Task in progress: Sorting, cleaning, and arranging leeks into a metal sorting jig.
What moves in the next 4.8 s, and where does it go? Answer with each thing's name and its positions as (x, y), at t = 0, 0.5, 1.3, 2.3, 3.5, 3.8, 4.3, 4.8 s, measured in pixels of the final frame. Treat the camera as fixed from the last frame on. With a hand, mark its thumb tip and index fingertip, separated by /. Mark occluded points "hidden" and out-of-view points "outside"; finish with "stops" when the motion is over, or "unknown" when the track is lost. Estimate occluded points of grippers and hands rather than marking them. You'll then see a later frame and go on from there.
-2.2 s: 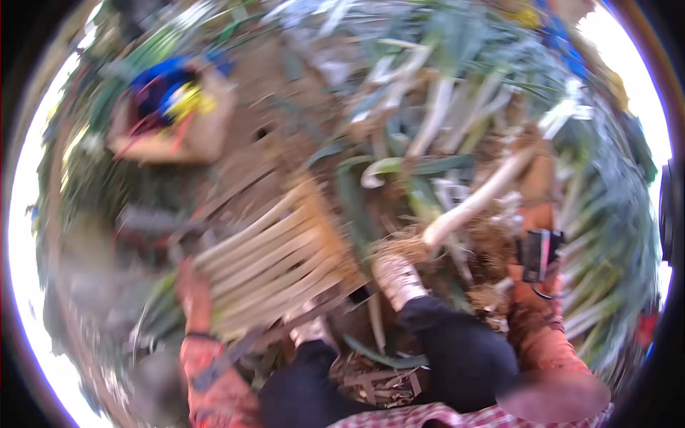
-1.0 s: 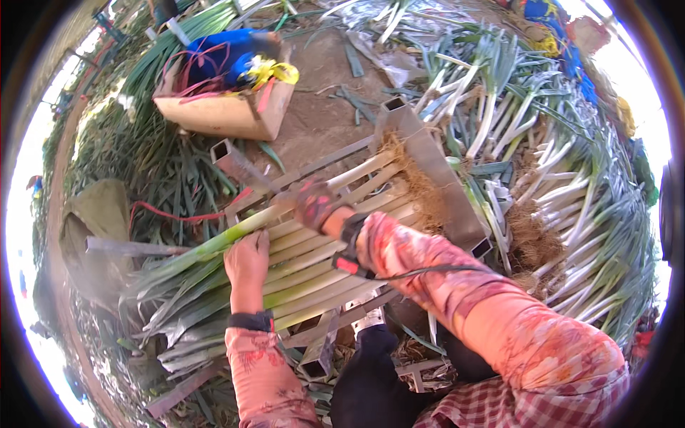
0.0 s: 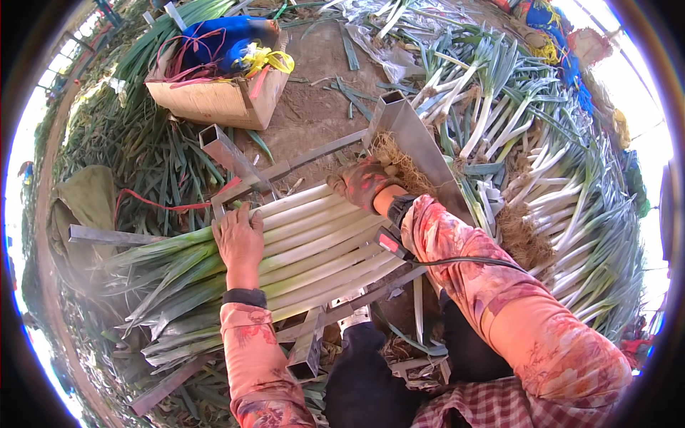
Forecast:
long leek: (268, 211) (249, 215) stops
long leek: hidden hidden (566, 216) (561, 211) (565, 148) (577, 155) (599, 207) (593, 195)
left hand: (258, 214)/(245, 204) (242, 220)/(231, 204) (211, 220)/(214, 205) (225, 219)/(211, 202) (236, 224)/(227, 208) (197, 224)/(193, 196) (628, 93)/(606, 91) unknown
right hand: (339, 181)/(347, 174) (334, 190)/(337, 187) (559, 219)/(569, 219) (550, 209)/(559, 211) (568, 147)/(561, 148) (579, 173)/(580, 138) (620, 219)/(577, 186) (546, 250)/(538, 253)

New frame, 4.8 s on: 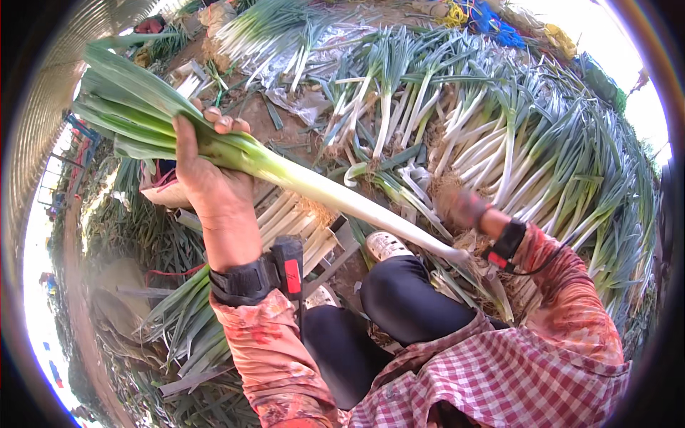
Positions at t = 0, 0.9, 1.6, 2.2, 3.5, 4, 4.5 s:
long leek: (273, 168) (172, 239) (220, 258) (229, 245) (226, 247) (209, 265) (214, 264)
left hand: (177, 119)/(199, 102) (89, 293)/(104, 277) (175, 290)/(184, 298) (222, 258)/(213, 250) (227, 251)/(218, 256) (207, 269)/(192, 266) (201, 281)/(187, 275)
right hand: (439, 201)/(436, 207) (220, 209)/(209, 205) (257, 227)/(249, 222) (267, 214)/(264, 207) (265, 220)/(270, 211) (267, 220)/(269, 215) (282, 216)/(278, 210)

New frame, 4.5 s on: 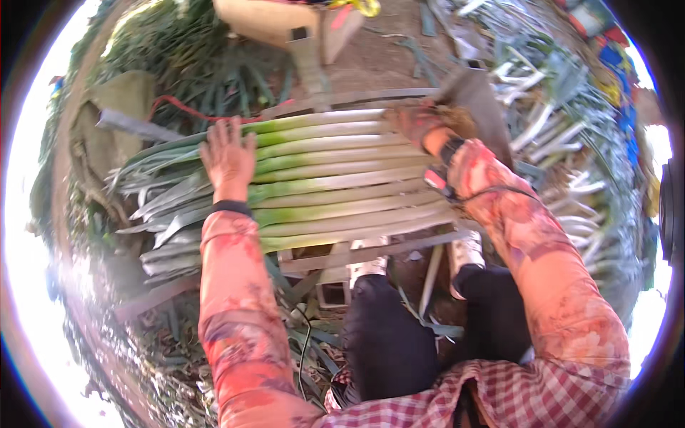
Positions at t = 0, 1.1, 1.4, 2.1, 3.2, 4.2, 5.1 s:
long leek: (284, 124) (287, 110) stops
left hand: (250, 137)/(234, 117) (321, 208)/(306, 179) (322, 205)/(305, 175) (317, 238)/(315, 229) (321, 236)/(323, 225) (326, 240)/(329, 227) (302, 243)/(302, 227)
right hand: (402, 126)/(397, 114) (420, 232)/(405, 205) (418, 219)/(410, 202) (421, 219)/(416, 211) (378, 232)/(376, 226) (406, 226)/(401, 214) (408, 215)/(406, 200)

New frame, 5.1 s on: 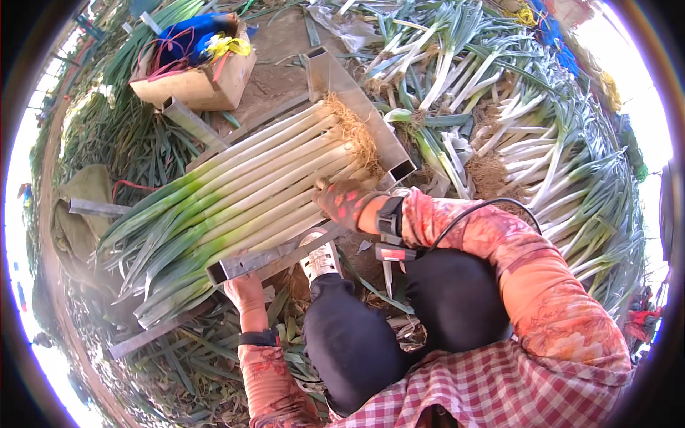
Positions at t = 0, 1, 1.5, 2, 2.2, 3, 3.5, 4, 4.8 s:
thick leek with splayed leaves: hidden hidden hidden (566, 171) (566, 171) (584, 155) (599, 145) (540, 133) (534, 119)
left hand: (248, 265)/(244, 252) (231, 266)/(211, 256) (252, 255)/(233, 235) (250, 287)/(239, 275) (243, 325)/(231, 313) (402, 225)/(370, 163) (594, 113)/(569, 123) (513, 71)/(527, 78) (518, 84)/(499, 64)
right hand: (328, 209)/(324, 196) (350, 201)/(321, 191) (332, 216)/(301, 205) (341, 146)/(310, 121) (493, 138)/(483, 132) (565, 205)/(559, 193) (598, 286)/(570, 254) (534, 300)/(516, 282) (532, 285)/(525, 270)

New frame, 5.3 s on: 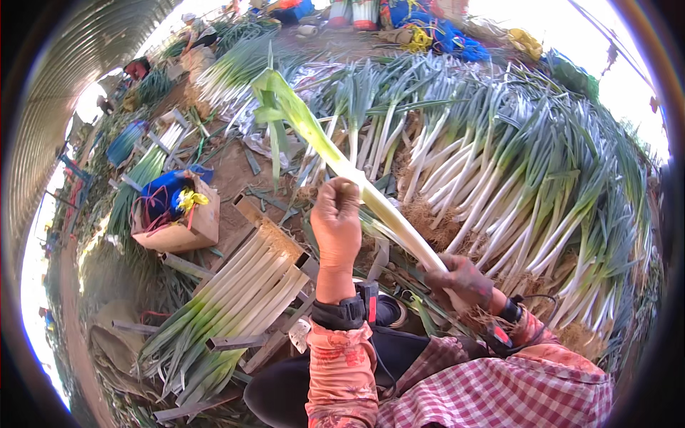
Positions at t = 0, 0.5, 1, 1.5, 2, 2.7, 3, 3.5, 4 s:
thick leek with splayed leaves: (359, 184) (430, 142) (401, 179) (338, 221) (325, 212) (318, 219) (309, 223) (306, 235) (314, 239)
pale outer leek sheath: (351, 180) (465, 253) (445, 280) (415, 317) hidden hidden hidden hidden hidden
left hand: (352, 187)/(351, 186) (445, 283)/(448, 272) (370, 164)/(370, 159) (293, 180)/(307, 189) (315, 178)/(323, 186) (312, 192)/(314, 184) (304, 194)/(311, 194) (283, 204)/(288, 210) (286, 204)/(289, 208)
right hand: (429, 278)/(423, 273) (461, 221)/(455, 215) (454, 266)/(449, 243) (434, 297)/(414, 285) (473, 262)/(474, 250) (363, 221)/(357, 231) (391, 200)/(383, 209) (496, 221)/(494, 236) (432, 282)/(429, 274)

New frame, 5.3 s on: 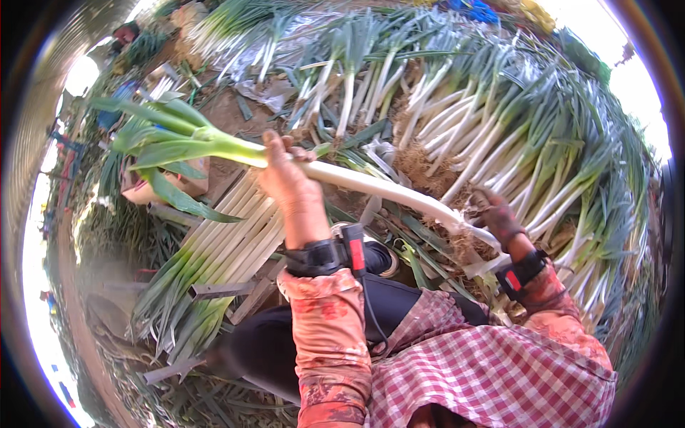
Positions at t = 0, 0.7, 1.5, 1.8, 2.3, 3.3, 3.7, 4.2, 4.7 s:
thick leek with splayed leaves: (294, 166) (123, 220) (222, 299) (223, 294) (227, 296) (224, 300) (222, 302) (238, 295) (238, 295)
left hand: (267, 131)/(272, 140) (44, 217)/(58, 196) (149, 327)/(144, 328) (215, 312)/(214, 298) (224, 309)/(225, 299) (234, 306)/(218, 301) (225, 303)/(205, 296) (193, 327)/(184, 323) unknown
right hand: (470, 206)/(470, 195) (350, 187)/(338, 158) (290, 230)/(283, 223) (302, 221)/(296, 217) (300, 232)/(298, 230) (295, 225)/(300, 222) (294, 225)/(297, 222) (296, 237)/(298, 236) (243, 210)/(251, 209)

